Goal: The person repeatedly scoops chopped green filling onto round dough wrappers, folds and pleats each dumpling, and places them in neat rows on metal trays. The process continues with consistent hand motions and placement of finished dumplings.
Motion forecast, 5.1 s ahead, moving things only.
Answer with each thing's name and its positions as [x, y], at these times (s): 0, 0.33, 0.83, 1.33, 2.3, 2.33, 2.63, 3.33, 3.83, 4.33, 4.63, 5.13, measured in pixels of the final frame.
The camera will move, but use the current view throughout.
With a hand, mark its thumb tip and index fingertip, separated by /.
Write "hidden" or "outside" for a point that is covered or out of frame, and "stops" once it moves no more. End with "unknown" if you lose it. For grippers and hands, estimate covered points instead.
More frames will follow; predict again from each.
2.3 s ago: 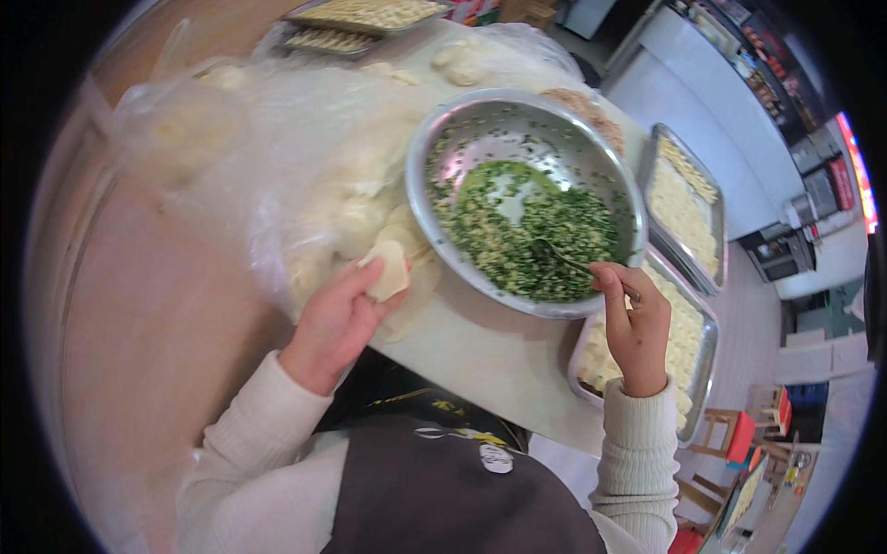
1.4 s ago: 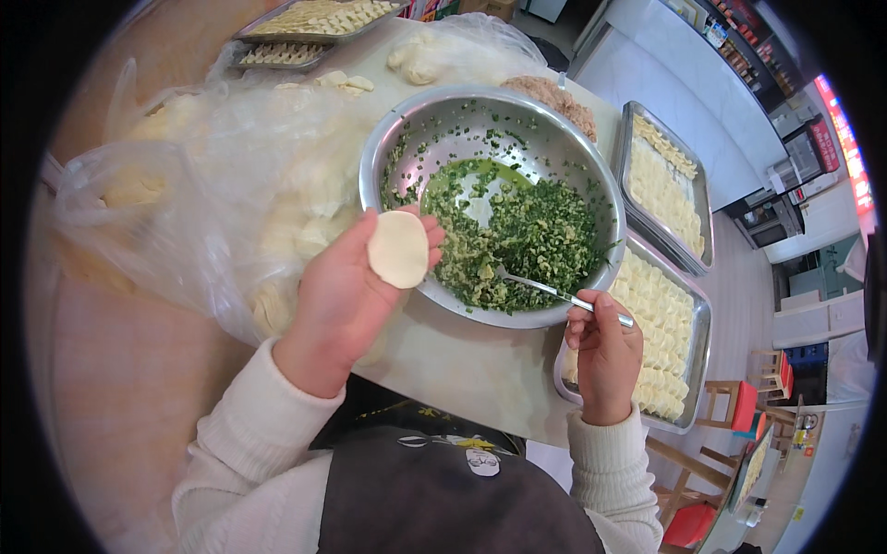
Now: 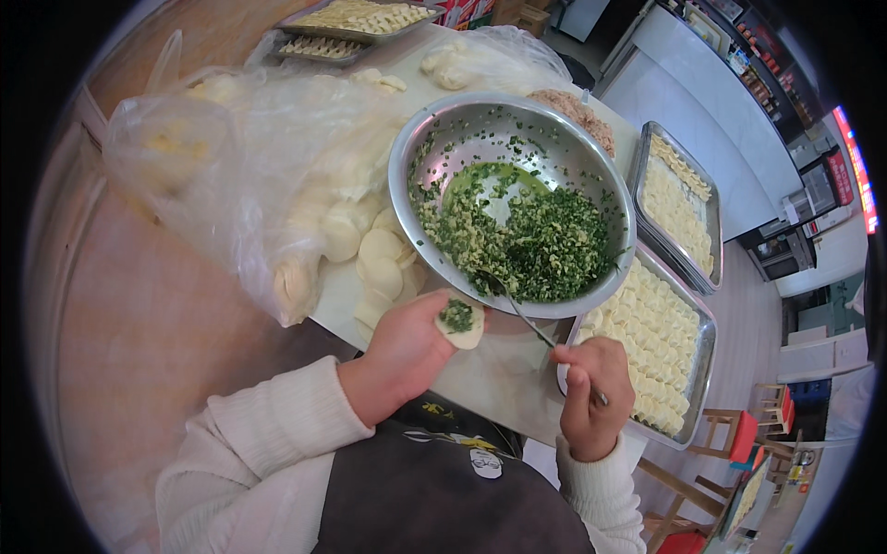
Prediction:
metal spoon: [535, 330] [524, 356] [517, 279] hidden hidden hidden hidden hidden hidden [532, 289] stops
round dough dumpling wrapper: [460, 321] [466, 321] [445, 322] [498, 318] [533, 367] [534, 368] [546, 374] [526, 371] [554, 331] [538, 330] [548, 341] [565, 367]
left hand: [442, 291]/[471, 289] [444, 286]/[474, 278] [426, 290]/[458, 287] [485, 286]/[523, 290] [560, 361]/[581, 342] [558, 358]/[578, 342] [542, 351]/[579, 326] [538, 355]/[562, 356] [535, 346]/[512, 321] [519, 310]/[519, 327] [533, 349]/[512, 380] [572, 408]/[582, 367]
right hand: [569, 363]/[561, 355] [551, 397]/[548, 384] [527, 313]/[524, 293] [512, 314]/[519, 297] [568, 365]/[571, 310] [568, 365]/[569, 310] [551, 371]/[515, 296] [522, 367]/[494, 302] [606, 313]/[579, 307] [563, 340]/[538, 309] [550, 358]/[549, 338] [565, 388]/[562, 364]

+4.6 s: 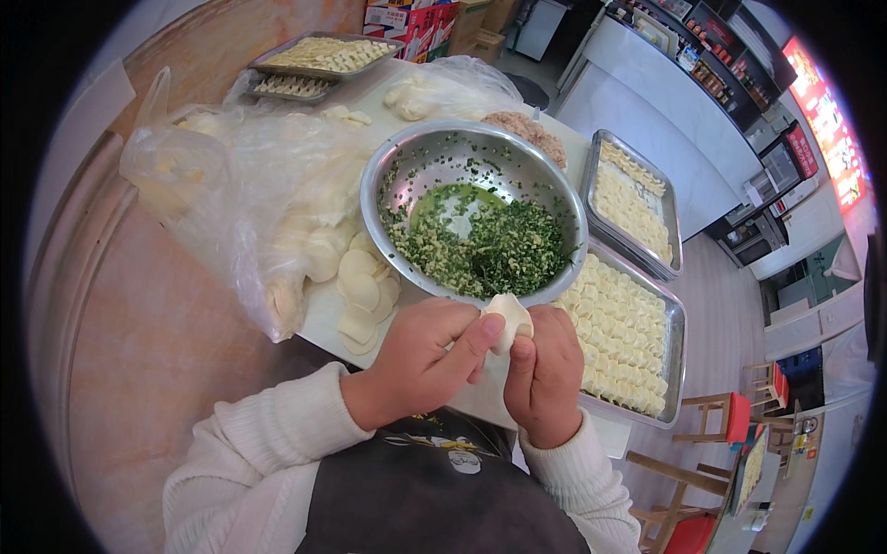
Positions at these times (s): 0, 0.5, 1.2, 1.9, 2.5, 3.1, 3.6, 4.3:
metal spoon: [488, 281] [488, 281] [488, 281] [481, 283] [475, 284] [501, 273] [529, 274] [512, 272]
round dough dumpling wrapper: [506, 321] [523, 339] [573, 363] hidden hidden hidden hidden hidden
round dough dumpling wrapper: hidden hidden hidden hidden [356, 324] [350, 303] [390, 275] [465, 262]
left hand: [491, 326]/[480, 359] [531, 370]/[537, 338] [527, 389]/[544, 340] [348, 271]/[349, 266] [374, 327]/[356, 321] [349, 300]/[358, 286] [383, 246]/[407, 247] [446, 236]/[473, 235]
right hand: [510, 336]/[508, 322] [526, 358]/[523, 342] [586, 360]/[577, 358] [662, 370]/[659, 373] [493, 320]/[490, 297] [535, 297]/[527, 289] [577, 286]/[553, 289] [546, 330]/[542, 319]

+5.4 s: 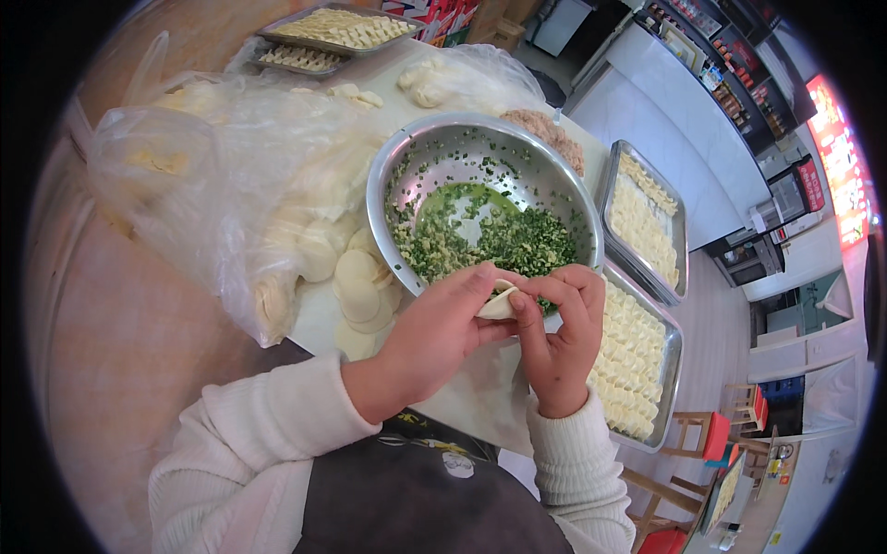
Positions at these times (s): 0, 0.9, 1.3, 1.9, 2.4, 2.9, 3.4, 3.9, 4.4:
round dough dumpling wrapper: [500, 301] [511, 347] [524, 350] [516, 357] [505, 358] [522, 323] [526, 323] [533, 330] [545, 350]
left hand: [491, 270]/[526, 276] [543, 344]/[553, 330] [521, 319]/[547, 323] [521, 340]/[558, 327] [502, 326]/[550, 320] [515, 347]/[493, 309] [506, 311]/[507, 317] [529, 324]/[510, 362] [531, 362]/[520, 354]
right hand: [516, 301]/[527, 288] [546, 340]/[553, 295] [559, 378]/[537, 313] [543, 335]/[487, 300] [511, 341]/[475, 299] [572, 306]/[539, 289] [553, 324]/[536, 297] [534, 341]/[539, 322] [541, 365]/[530, 355]

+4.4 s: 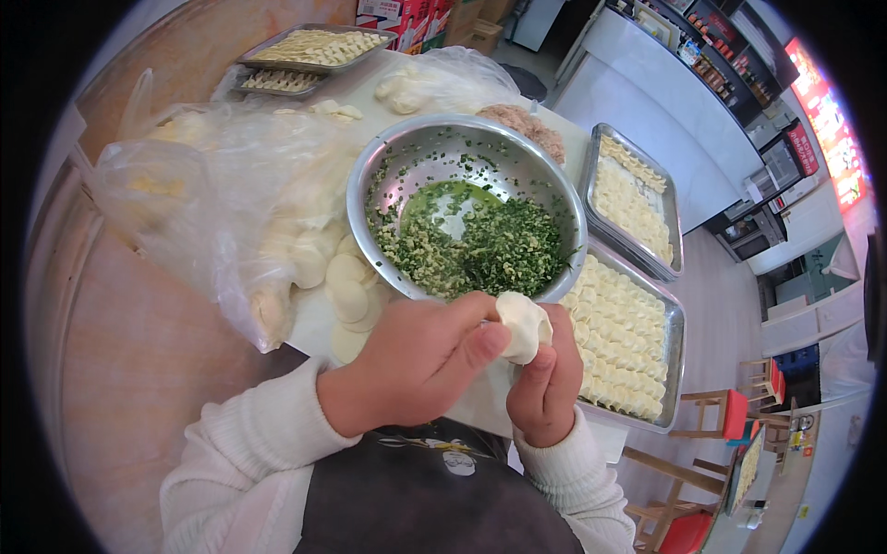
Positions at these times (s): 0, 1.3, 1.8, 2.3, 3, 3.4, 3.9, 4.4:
round dough dumpling wrapper: [520, 327] [510, 352] [669, 350] [650, 349] [650, 371] [655, 348] hidden hidden
left hand: [503, 337]/[496, 333] [508, 382]/[523, 329] [473, 341]/[478, 308] [432, 320]/[435, 298] [424, 324]/[424, 303] [423, 324]/[421, 304] [375, 294]/[376, 278] [369, 322]/[351, 312]
right hand: [516, 342]/[508, 334] [529, 348]/[527, 339] [677, 349]/[673, 353] [654, 349]/[655, 355] [652, 372]/[654, 376] [659, 347]/[656, 352] [659, 357]/[658, 359] [597, 352]/[603, 329]

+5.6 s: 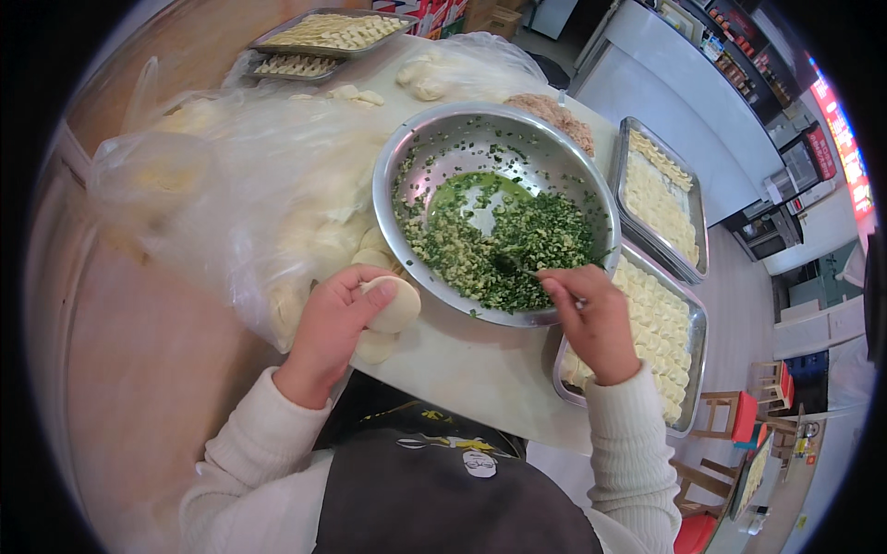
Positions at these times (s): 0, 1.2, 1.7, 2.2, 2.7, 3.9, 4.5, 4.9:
metal spoon: [543, 276] [517, 313] [533, 296] [538, 306] [543, 316] stops
round dough dumpling wrapper: [389, 303] [493, 257] [479, 255] [493, 263] [500, 273] [500, 283] [480, 279] [504, 300]
left hand: [382, 279]/[399, 283] [468, 229]/[496, 227] [458, 223]/[486, 220] [471, 229]/[507, 230] [465, 220]/[520, 233] [477, 234]/[524, 252] [462, 243]/[497, 244] [487, 262]/[525, 268]
right hand: [551, 285]/[546, 275] [530, 356]/[528, 339] [546, 300]/[542, 291] [539, 294]/[524, 268] [547, 271]/[537, 251] [599, 215]/[595, 212] [631, 264]/[628, 251] [555, 336]/[557, 327]

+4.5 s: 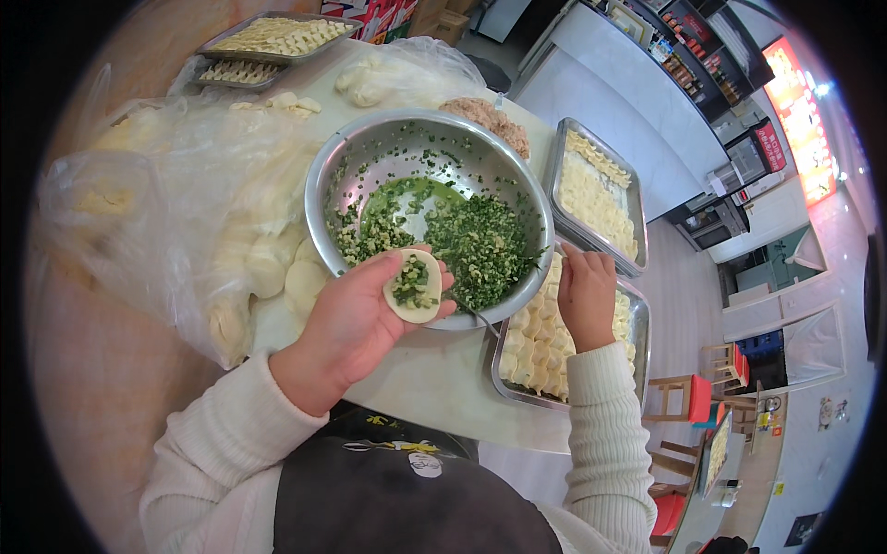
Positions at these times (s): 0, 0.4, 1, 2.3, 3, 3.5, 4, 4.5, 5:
round dough dumpling wrapper: [412, 285] [436, 305] [449, 326] [487, 361] [494, 379] [481, 395] [476, 367] [484, 331] [482, 337]
left hand: [393, 251]/[428, 250] [417, 269]/[455, 273] [433, 288]/[473, 288] [516, 371]/[524, 342] [481, 350]/[518, 333] [478, 369]/[498, 363] [482, 407]/[509, 342] [459, 328]/[446, 328] [472, 338]/[452, 376]
right hand: [566, 262]/[563, 250] [489, 337]/[489, 328] [472, 355]/[477, 347] [513, 359]/[523, 318] [502, 417]/[473, 315] [503, 351]/[441, 328] [511, 365]/[451, 316] [530, 306]/[494, 305] [491, 355]/[477, 335]

